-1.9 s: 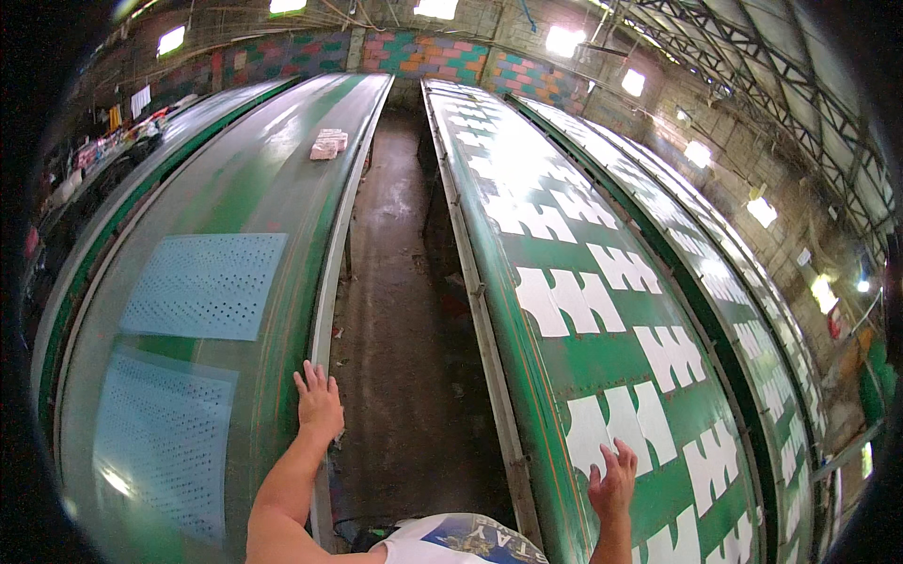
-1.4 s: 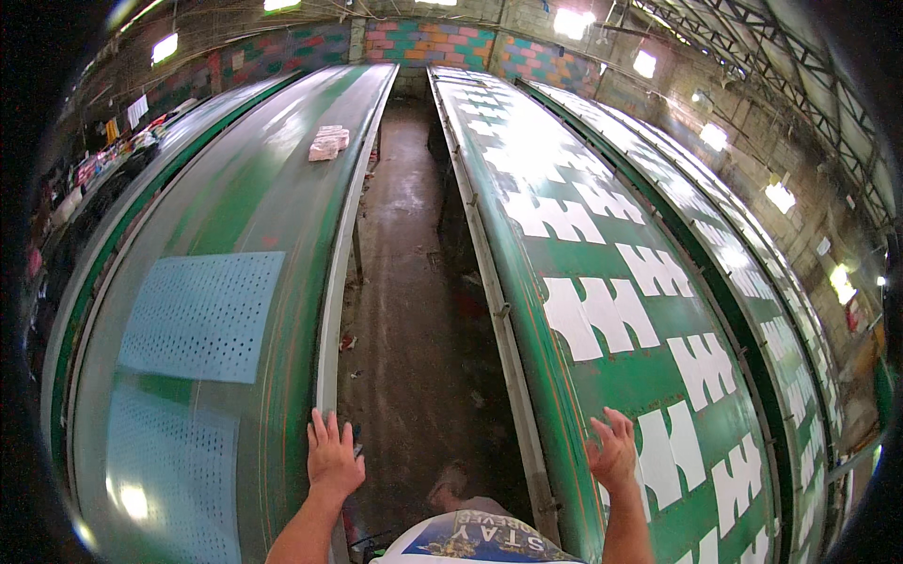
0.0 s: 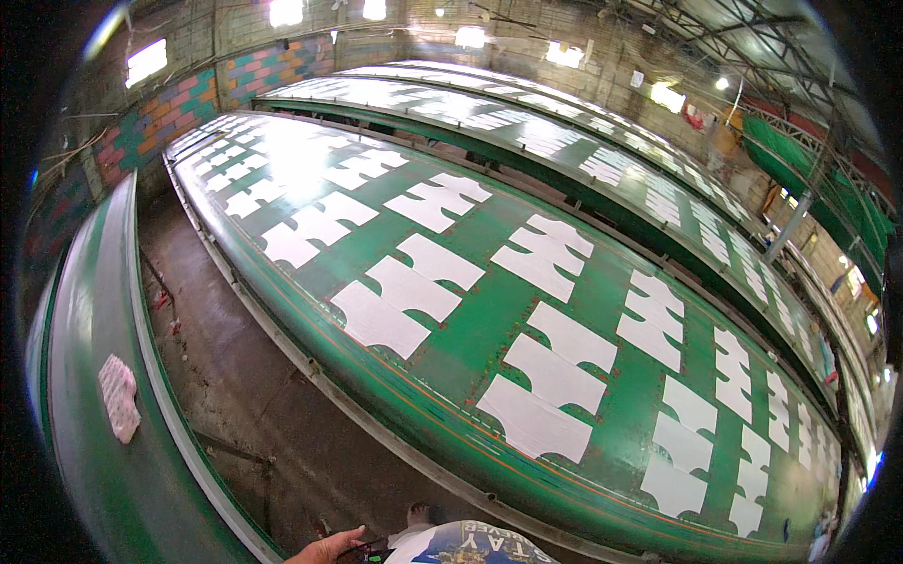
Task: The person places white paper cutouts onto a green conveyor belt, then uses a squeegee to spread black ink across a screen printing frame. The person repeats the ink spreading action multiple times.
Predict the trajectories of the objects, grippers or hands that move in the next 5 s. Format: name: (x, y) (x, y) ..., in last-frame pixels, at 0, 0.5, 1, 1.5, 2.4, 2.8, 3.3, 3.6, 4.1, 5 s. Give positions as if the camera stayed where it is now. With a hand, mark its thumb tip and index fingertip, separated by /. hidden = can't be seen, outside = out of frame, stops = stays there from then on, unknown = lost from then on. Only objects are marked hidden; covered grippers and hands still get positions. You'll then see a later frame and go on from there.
left hand: (338, 517)/(355, 539) (347, 491)/(367, 518) (352, 492)/(372, 520) (348, 500)/(370, 529) (331, 516)/(349, 542) (293, 441)/(302, 454) (242, 380)/(250, 391) (229, 372)/(237, 381) (226, 318)/(233, 320) (202, 254)/(207, 253)

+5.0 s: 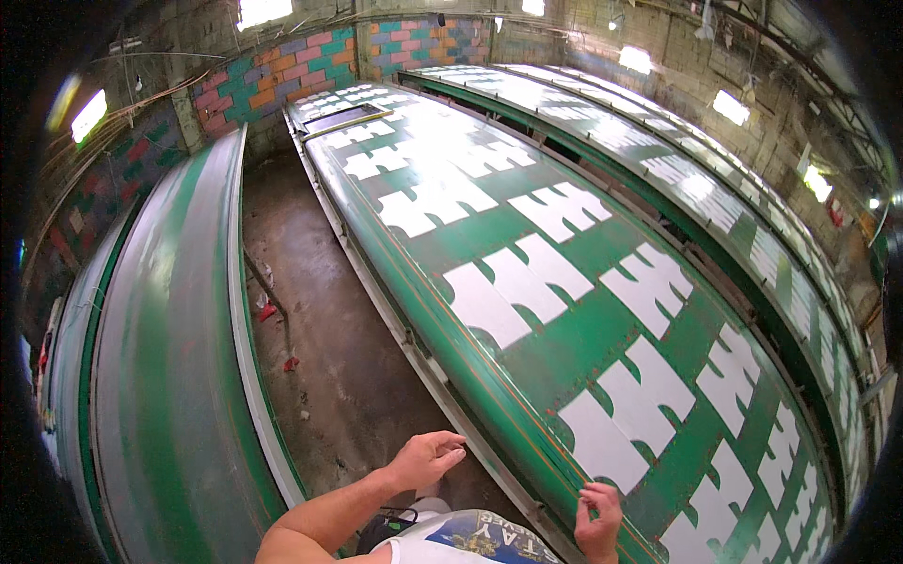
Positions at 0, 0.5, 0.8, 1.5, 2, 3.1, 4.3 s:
left hand: (461, 456)/(463, 443) (431, 420)/(435, 409) (427, 402)/(432, 389) (343, 259)/(352, 251) (337, 242)/(345, 240) (300, 176)/(304, 174) (281, 136)/(285, 133)
right hand: (586, 499)/(587, 493) (572, 455)/(573, 447) (543, 430)/(544, 422) (402, 290)/(399, 278) (410, 254)/(409, 241) (354, 184)/(353, 178) (356, 176)/(355, 183)

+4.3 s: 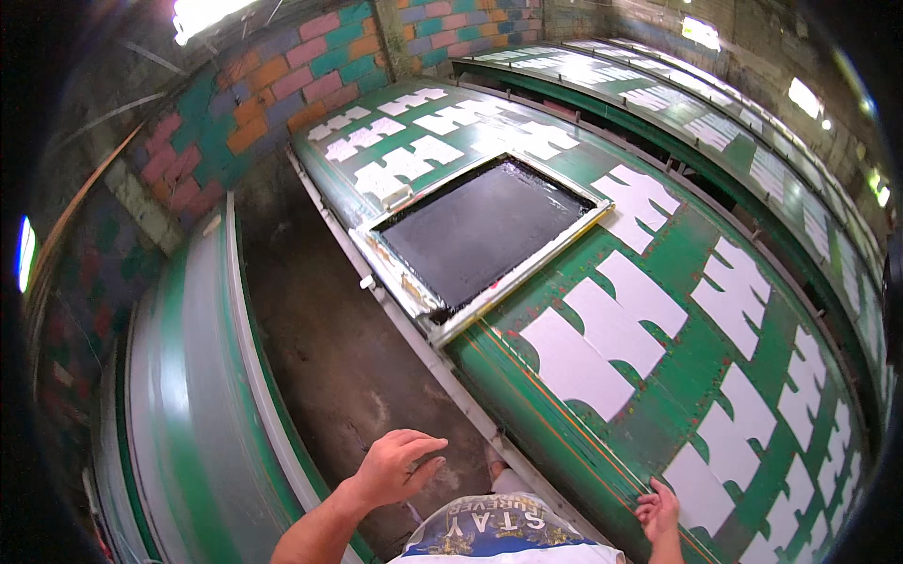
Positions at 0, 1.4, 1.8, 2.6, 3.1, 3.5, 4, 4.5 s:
metal screen printing frame with black ink: (483, 230) (483, 230) (481, 228) (515, 228) (598, 302) (607, 322) (613, 333) (605, 341)
paint-stained metal squeegee: (399, 275) (399, 275) (399, 275) (425, 289) (492, 381) (508, 410) (516, 420) (514, 422)
left hand: (437, 460)/(442, 443) (402, 209)/(400, 206) (415, 202)/(412, 204) (436, 189)/(437, 193) (496, 243)/(499, 244) (502, 268)/(506, 266) (508, 280)/(511, 276) (514, 291)/(513, 288)
right hand: (664, 485)/(651, 484) (475, 353)/(488, 358) (474, 353)/(484, 360) (509, 360)/(522, 362) (584, 455)/(595, 453) (597, 480)/(608, 475) (602, 490)/(615, 486) (515, 448)/(524, 428)

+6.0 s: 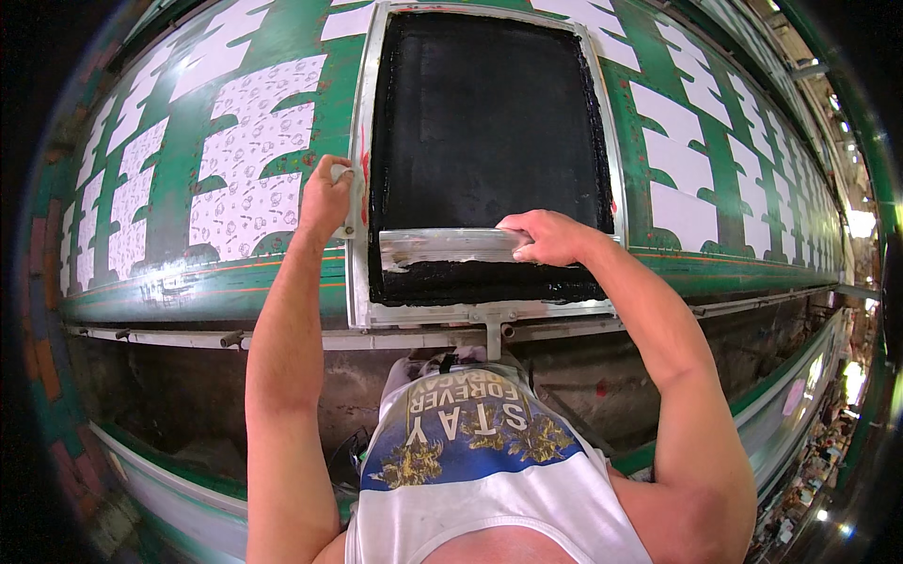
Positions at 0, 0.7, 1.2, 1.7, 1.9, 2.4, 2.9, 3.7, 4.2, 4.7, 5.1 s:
metal screen printing frame with black ink: (491, 148) (494, 150) (486, 147) (481, 138) (487, 141) (492, 145) (499, 149) (479, 146) (501, 143) (540, 130) (637, 146)
paint-stained metal squeegee: (499, 245) (496, 160) (501, 36) (497, 30) (498, 36) (508, 156) (511, 282) (499, 299) (502, 302) (542, 294) (638, 281)
left hand: (349, 171)/(346, 164) (344, 178)/(341, 171) (344, 187)/(341, 181) (344, 188)/(341, 182) (343, 187)/(341, 181) (347, 178)/(345, 172) (346, 159)/(345, 158) (326, 167)/(321, 167) (331, 170)/(327, 176) (346, 146)/(343, 156) (490, 135)/(477, 139)
right hand: (517, 259)/(499, 236) (526, 174)/(499, 149) (510, 44)/(495, 27) (514, 35)/(491, 24) (513, 41)/(496, 37) (524, 161)/(507, 151) (528, 293)/(503, 271) (614, 275)/(622, 253) (617, 272)/(615, 262) (653, 263)/(647, 252) (697, 260)/(694, 254)

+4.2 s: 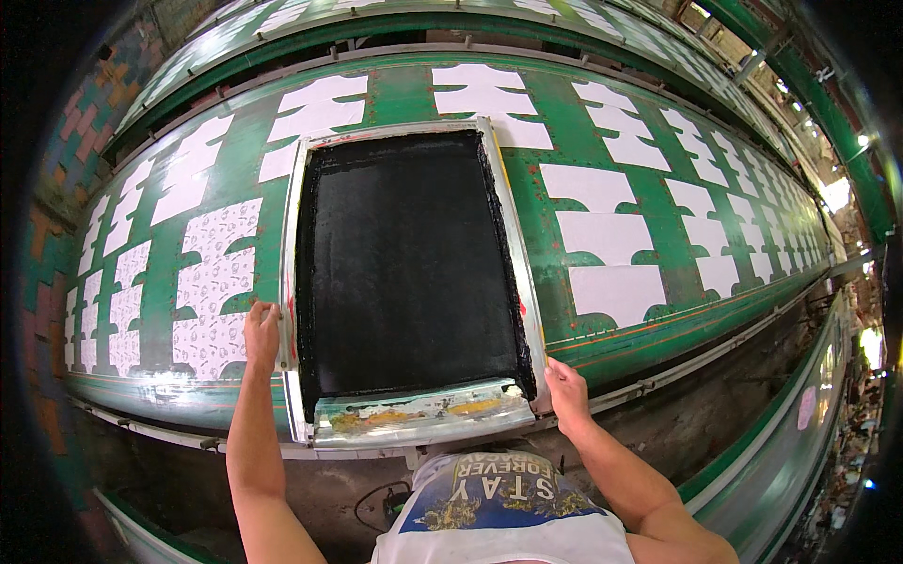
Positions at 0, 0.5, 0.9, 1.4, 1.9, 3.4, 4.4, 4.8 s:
metal screen printing frame with black ink: (409, 268) (433, 252) (544, 236) (601, 238) (609, 237) (607, 248) (600, 249) (606, 255)
paint-stained metal squeegee: (423, 416) (447, 409) (558, 376) (622, 369) (632, 364) (621, 243) (596, 191) (624, 283)
left hand: (275, 307)/(275, 311) (279, 289)/(280, 296) (390, 266)/(384, 270) (507, 274)/(494, 280) (527, 275)/(508, 278) (517, 289)/(510, 281) (513, 299)/(509, 292) (512, 284)/(505, 276)
right hand: (545, 369)/(545, 357) (576, 354)/(572, 343) (642, 330)/(640, 323) (684, 329)/(679, 321) (689, 329)/(689, 318) (630, 257)/(626, 244) (604, 194)/(593, 188) (637, 284)/(624, 277)

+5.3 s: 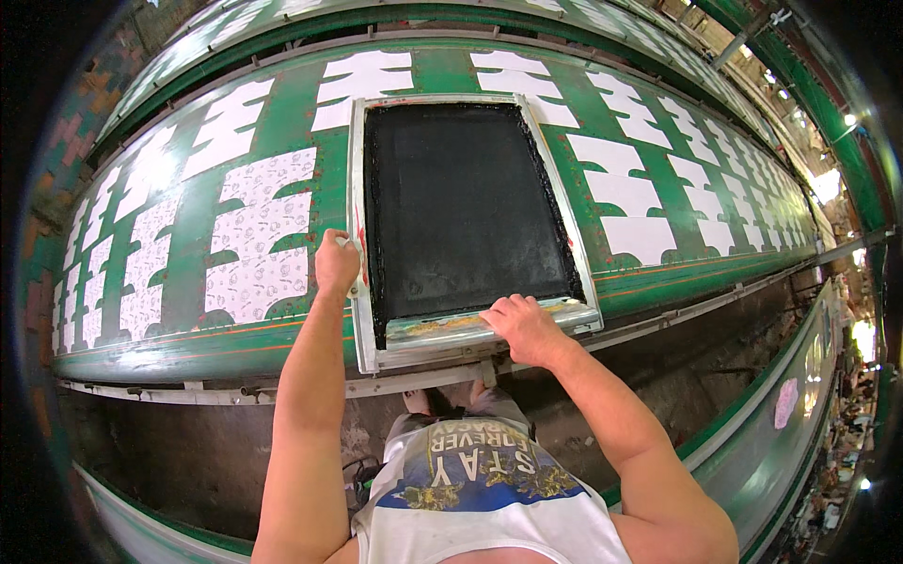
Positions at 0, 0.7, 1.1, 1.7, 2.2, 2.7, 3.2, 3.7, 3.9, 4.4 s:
metal screen printing frame with black ink: (466, 211) (451, 215) (466, 210) (492, 194) (590, 191) (620, 220) (624, 208) (630, 209) (613, 208) (619, 197)
paint-stained metal squeegee: (491, 324) (484, 338) (486, 342) (507, 332) (614, 302) (640, 303) (646, 301) (651, 300) (645, 300) (657, 289)
left hand: (346, 243)/(343, 236) (326, 247)/(318, 247) (339, 241)/(328, 252) (335, 229)/(337, 242) (483, 200)/(475, 214) (553, 205)/(543, 212) (553, 210)/(541, 217) (549, 215)/(537, 219) (547, 219)/(530, 222) (549, 224)/(539, 218)
right hand: (511, 335)/(489, 318) (589, 308)/(593, 289) (586, 310)/(583, 301) (612, 292)/(607, 288) (671, 276)/(669, 274) (694, 273)/(688, 274) (692, 276)/(688, 274) (695, 281)/(695, 269) (675, 311)/(671, 290) (669, 290)/(660, 280)

